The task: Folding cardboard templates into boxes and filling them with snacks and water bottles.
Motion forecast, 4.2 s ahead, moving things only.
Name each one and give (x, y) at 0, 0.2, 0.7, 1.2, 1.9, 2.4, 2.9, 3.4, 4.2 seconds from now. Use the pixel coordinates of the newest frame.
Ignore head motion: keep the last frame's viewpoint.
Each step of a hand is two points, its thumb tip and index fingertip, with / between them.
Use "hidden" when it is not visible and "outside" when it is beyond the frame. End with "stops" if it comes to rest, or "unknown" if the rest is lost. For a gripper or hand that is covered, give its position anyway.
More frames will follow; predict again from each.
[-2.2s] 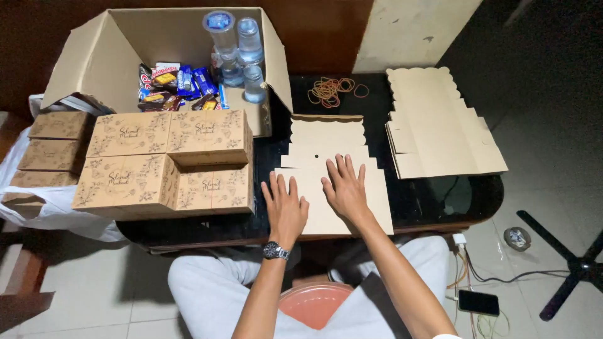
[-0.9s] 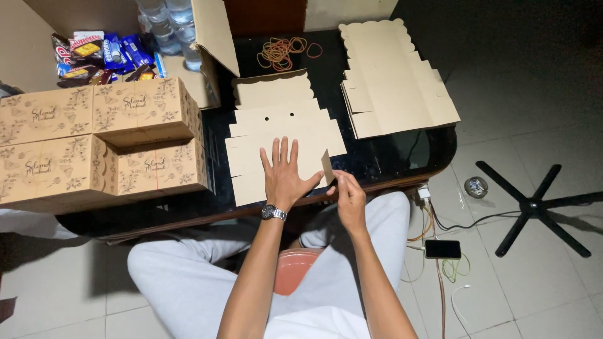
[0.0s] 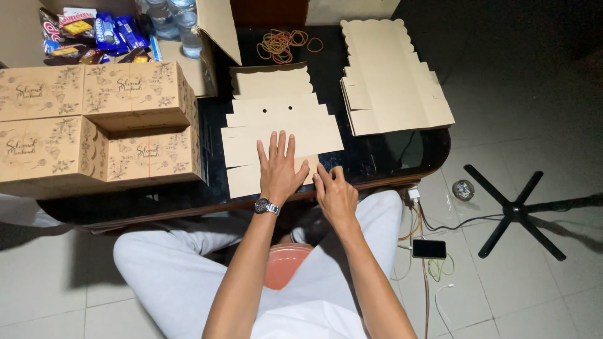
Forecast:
right hand: (315, 176)/(318, 167) (311, 164)/(315, 155) (316, 187)/(320, 177) (332, 175)/(332, 167) (337, 139)/(328, 147) (311, 161)/(313, 152) (310, 145)/(313, 139) (307, 136)/(310, 128) (288, 144)/(289, 131)

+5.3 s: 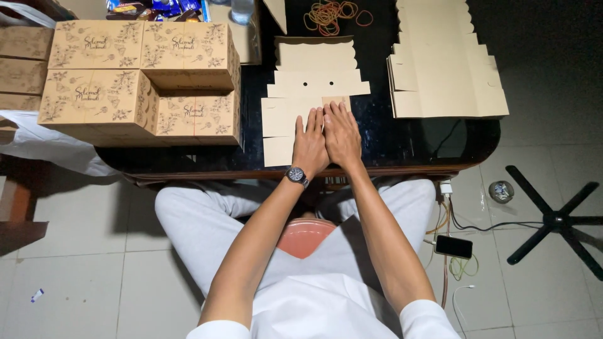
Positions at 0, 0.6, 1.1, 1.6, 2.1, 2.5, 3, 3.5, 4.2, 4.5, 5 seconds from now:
left hand: (328, 141)/(328, 117) (296, 167)/(264, 152) (308, 173)/(295, 149) (319, 178)/(310, 157) (315, 163)/(302, 140) (315, 190)/(305, 164) (316, 169)/(303, 146) (310, 161)/(268, 135) (308, 158)/(304, 134) (308, 159)/(307, 139) (307, 159)/(302, 135)
right hand: (324, 119)/(325, 106) (307, 130)/(323, 107) (307, 130)/(322, 107) (305, 134)/(320, 109) (305, 135)/(320, 109) (305, 135)/(322, 109) (305, 136)/(320, 111) (307, 135)/(320, 111) (307, 136)/(321, 108) (310, 142)/(313, 108) (308, 141)/(312, 118)

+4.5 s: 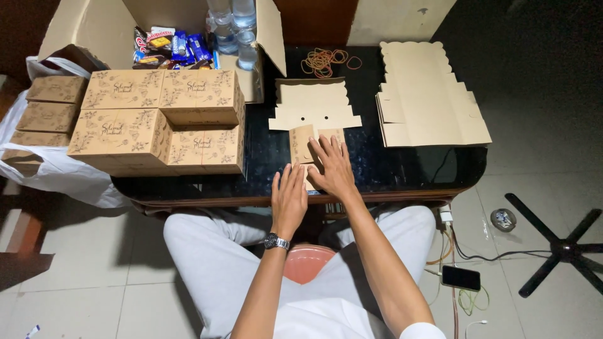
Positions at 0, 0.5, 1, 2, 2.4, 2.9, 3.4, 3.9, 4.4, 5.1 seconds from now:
scalloped brown cardboard box template: (315, 133) (316, 133) (316, 133) (320, 150) (321, 156) (323, 156) (322, 157) (321, 156) (322, 157) (320, 148)
left hand: (305, 184)/(304, 166) (304, 185)/(300, 163) (303, 156)/(296, 135) (303, 184)/(300, 166) (298, 173)/(281, 160) (300, 175)/(295, 155) (299, 174)/(295, 155) (293, 152)/(290, 135) (294, 152)/(290, 136) (297, 172)/(294, 157)
right hand: (308, 169)/(309, 138) (306, 168)/(309, 148) (309, 168)/(308, 147) (301, 160)/(309, 152) (300, 164)/(306, 146) (300, 165)/(307, 145) (300, 164)/(304, 146) (302, 165)/(304, 147) (302, 165)/(305, 147) (303, 154)/(305, 138)

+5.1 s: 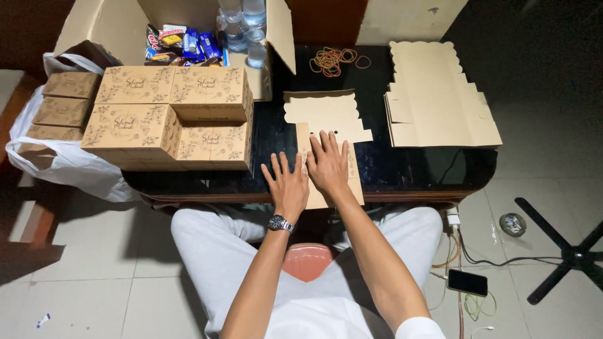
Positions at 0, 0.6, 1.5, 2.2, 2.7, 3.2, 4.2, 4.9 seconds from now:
scalloped brown cardboard box template: (326, 148) (326, 128) (322, 139) (321, 145) (320, 145) (320, 145) (320, 145) (326, 167)
left hand: (303, 171)/(300, 156) (305, 174)/(300, 157) (320, 155)/(319, 142) (345, 160)/(337, 144) (343, 161)/(337, 143) (343, 161)/(335, 140) (343, 164)/(336, 141) (337, 194)/(338, 171)
right hand: (309, 154)/(311, 138) (309, 134)/(312, 119) (307, 150)/(307, 130) (366, 132)/(372, 123) (346, 146)/(344, 138) (346, 149)/(346, 140) (336, 128)/(343, 119) (329, 153)/(338, 149)

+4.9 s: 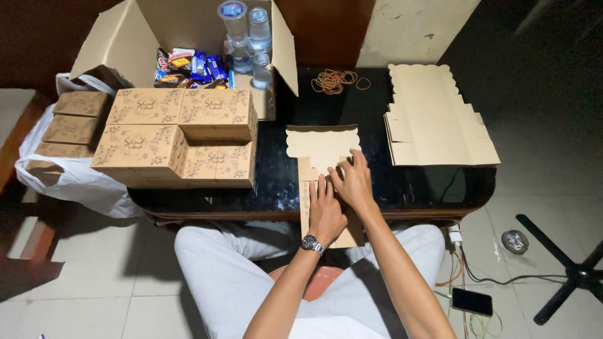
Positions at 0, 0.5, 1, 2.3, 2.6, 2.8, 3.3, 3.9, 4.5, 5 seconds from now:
scalloped brown cardboard box template: (328, 184) (329, 195) stops
left hand: (338, 210)/(340, 188) (343, 213)/(342, 206) (299, 177)/(288, 163) (300, 163)/(299, 149) (293, 153)/(298, 139) (295, 157)/(299, 144) (303, 178)/(301, 168) (340, 181)/(325, 162) (344, 188)/(326, 162) (342, 189)/(325, 162)
right hand: (330, 170)/(339, 166) (303, 174)/(312, 150) (303, 171)/(314, 149) (306, 162)/(306, 151) (306, 162)/(306, 151) (308, 160)/(307, 150) (308, 160)/(307, 150) (365, 151)/(368, 146) (361, 162)/(361, 154) (355, 173)/(354, 165)

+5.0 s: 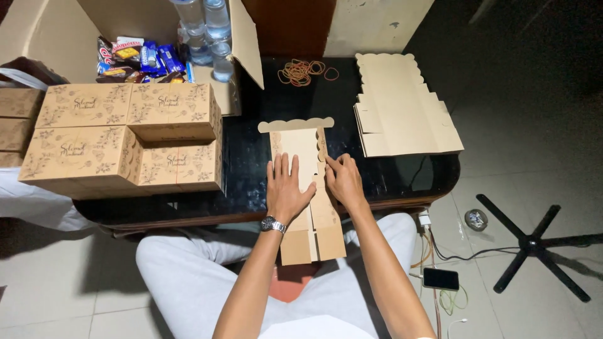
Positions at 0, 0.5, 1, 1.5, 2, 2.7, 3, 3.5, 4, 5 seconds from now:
left hand: (315, 185)/(296, 158) (314, 184)/(295, 158) (314, 185)/(295, 158) (313, 183)/(294, 157) (314, 188)/(296, 163) (273, 150)/(259, 133) (274, 148)/(272, 137) (277, 146)/(274, 128) stops
right hand: (328, 167)/(326, 159) (319, 143)/(321, 138) (324, 145)/(320, 130) (327, 162)/(322, 150) (315, 148)/(320, 144) (290, 145)/(296, 129) (290, 145)/(296, 129) (292, 143)/(298, 128) (336, 128)/(335, 117) (325, 135)/(324, 128)

